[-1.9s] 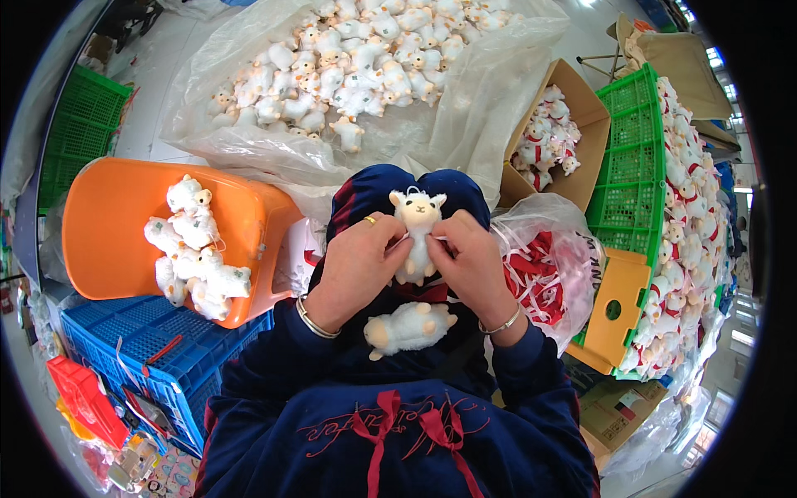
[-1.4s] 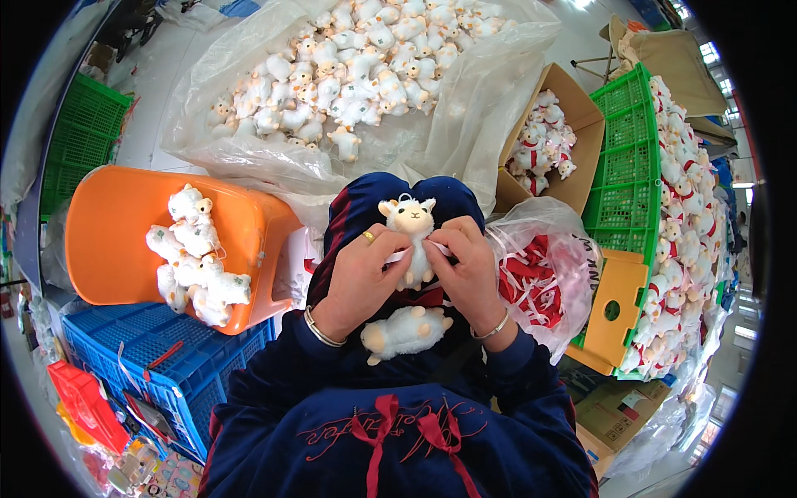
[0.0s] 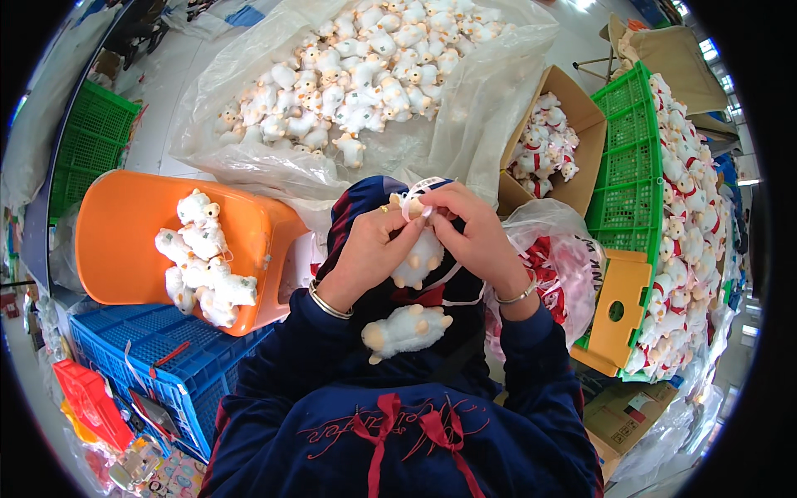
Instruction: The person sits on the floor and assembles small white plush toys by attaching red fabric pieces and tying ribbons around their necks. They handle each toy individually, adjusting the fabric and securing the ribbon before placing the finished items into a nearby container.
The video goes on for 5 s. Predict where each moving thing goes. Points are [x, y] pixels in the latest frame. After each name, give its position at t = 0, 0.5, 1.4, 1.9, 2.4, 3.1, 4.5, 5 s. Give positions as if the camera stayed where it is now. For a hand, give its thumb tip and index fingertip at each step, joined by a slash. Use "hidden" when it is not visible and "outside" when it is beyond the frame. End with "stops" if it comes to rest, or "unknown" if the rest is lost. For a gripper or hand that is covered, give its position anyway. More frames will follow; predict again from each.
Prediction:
pink ribbon with red fabric piece: [422, 210] [421, 228] [420, 235] [419, 236] [423, 234] [423, 230] [420, 234] [423, 238]
left hand: [421, 224]/[420, 226] [412, 236]/[414, 231] [407, 248]/[399, 244] [416, 243]/[418, 229] [419, 242]/[420, 230] [419, 236]/[419, 225] [419, 236]/[419, 231] [417, 245]/[418, 238]
right hand: [429, 217]/[426, 210] [450, 223]/[454, 225] [435, 243]/[433, 229] [431, 240]/[432, 236] [445, 231]/[449, 228] [439, 252]/[439, 248] [424, 234]/[432, 228] [436, 240]/[437, 235]

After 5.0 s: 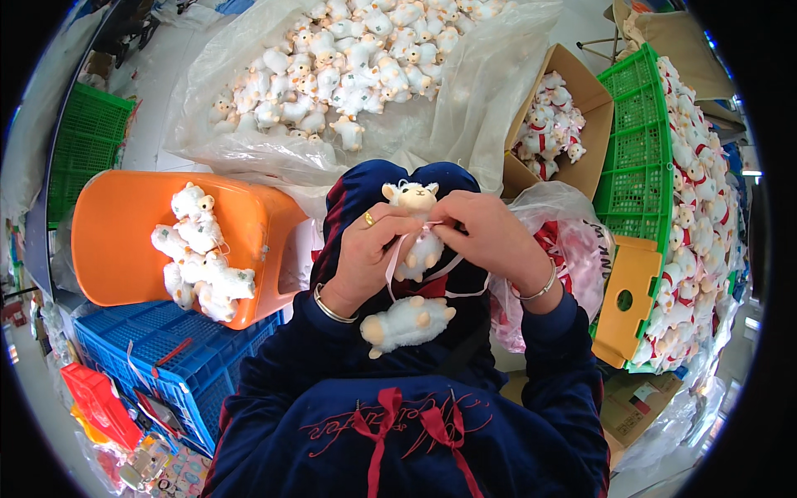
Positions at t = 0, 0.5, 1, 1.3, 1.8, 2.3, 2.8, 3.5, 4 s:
left hand: [419, 234]/[419, 226] [414, 238]/[414, 228] [414, 239]/[414, 227] [414, 240]/[414, 228] [405, 239]/[406, 230] [401, 233]/[402, 224] [405, 250]/[412, 246] [422, 235]/[418, 235] [426, 231]/[431, 217]
right hand: [438, 227]/[440, 222] [455, 197]/[454, 219] [440, 212]/[446, 211] [436, 221]/[436, 217] [446, 208]/[454, 207] [422, 228]/[430, 226] [415, 231]/[421, 224] [429, 230]/[433, 225] [437, 223]/[438, 224]

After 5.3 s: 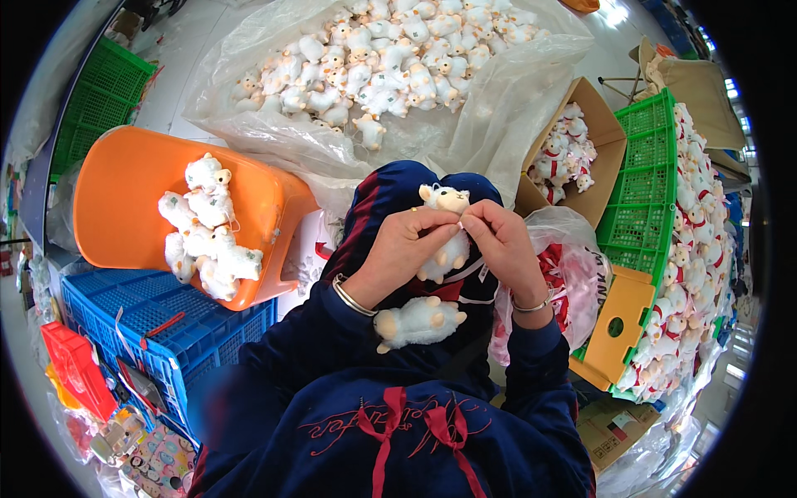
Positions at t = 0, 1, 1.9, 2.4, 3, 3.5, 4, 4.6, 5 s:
right hand: [465, 219]/[465, 224] [478, 208]/[475, 216] [454, 269]/[453, 284] [486, 229]/[473, 238] [469, 235]/[463, 235] [472, 234]/[470, 229] [460, 233]/[460, 224] [465, 233]/[469, 233] [468, 224]/[466, 222]

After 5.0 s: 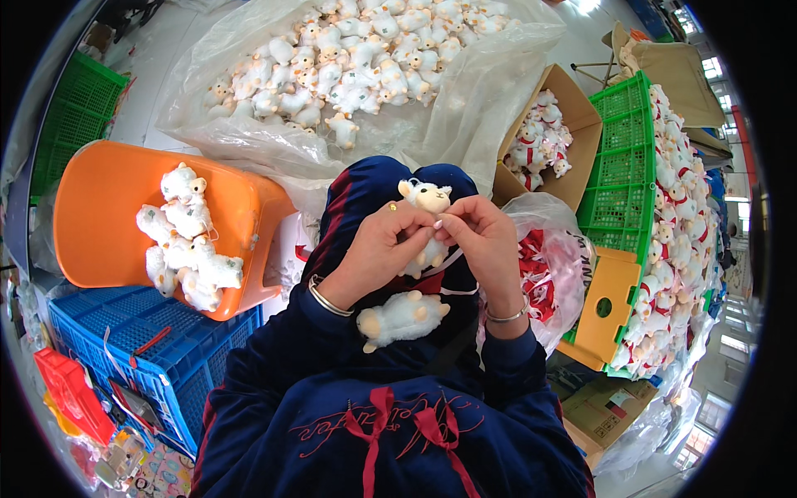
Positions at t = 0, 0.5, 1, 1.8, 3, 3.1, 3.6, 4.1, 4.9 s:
right hand: [446, 216]/[444, 214] [443, 222]/[438, 211] [444, 219]/[441, 219] [442, 217]/[441, 217] [433, 230]/[439, 224] stops

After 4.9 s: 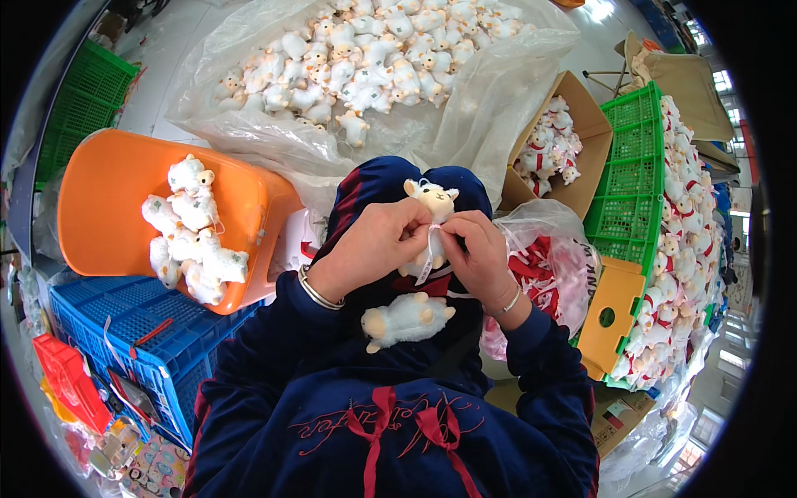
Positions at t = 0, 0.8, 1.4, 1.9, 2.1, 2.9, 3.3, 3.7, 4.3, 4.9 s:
pink ribbon with red fabric piece: [433, 230] [437, 227] [432, 229] [435, 227] [434, 227] [425, 240] [420, 244] [424, 253] [434, 253] [435, 250]
left hand: [428, 234]/[426, 228] [423, 213]/[417, 217] [418, 243]/[411, 242] [421, 242]/[413, 243] [421, 243]/[414, 243] [418, 269]/[405, 263] [400, 230]/[403, 227] [414, 252]/[408, 257] [428, 256]/[415, 256] [431, 255]/[417, 255]
right hand: [441, 234]/[448, 227] [465, 245]/[464, 227] [462, 216]/[458, 207] [463, 224]/[459, 219] [463, 209]/[456, 203] [436, 246]/[439, 238] [426, 253]/[435, 242] [424, 260]/[435, 251] [441, 260]/[446, 253] [443, 240]/[441, 248]

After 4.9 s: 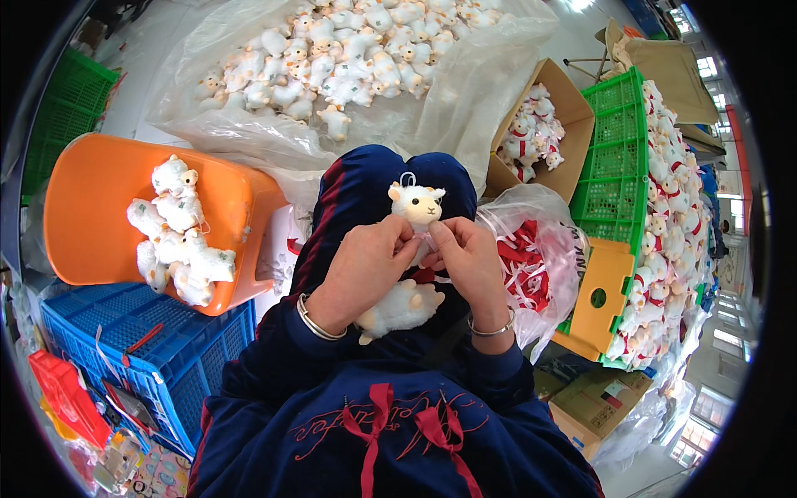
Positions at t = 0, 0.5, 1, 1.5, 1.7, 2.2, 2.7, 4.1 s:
left hand: [418, 242]/[405, 243] [408, 233]/[406, 237] [398, 224]/[401, 235] [405, 240]/[402, 253] [407, 236]/[398, 248] [409, 228]/[396, 232] [399, 229]/[397, 234] [398, 224]/[399, 234]

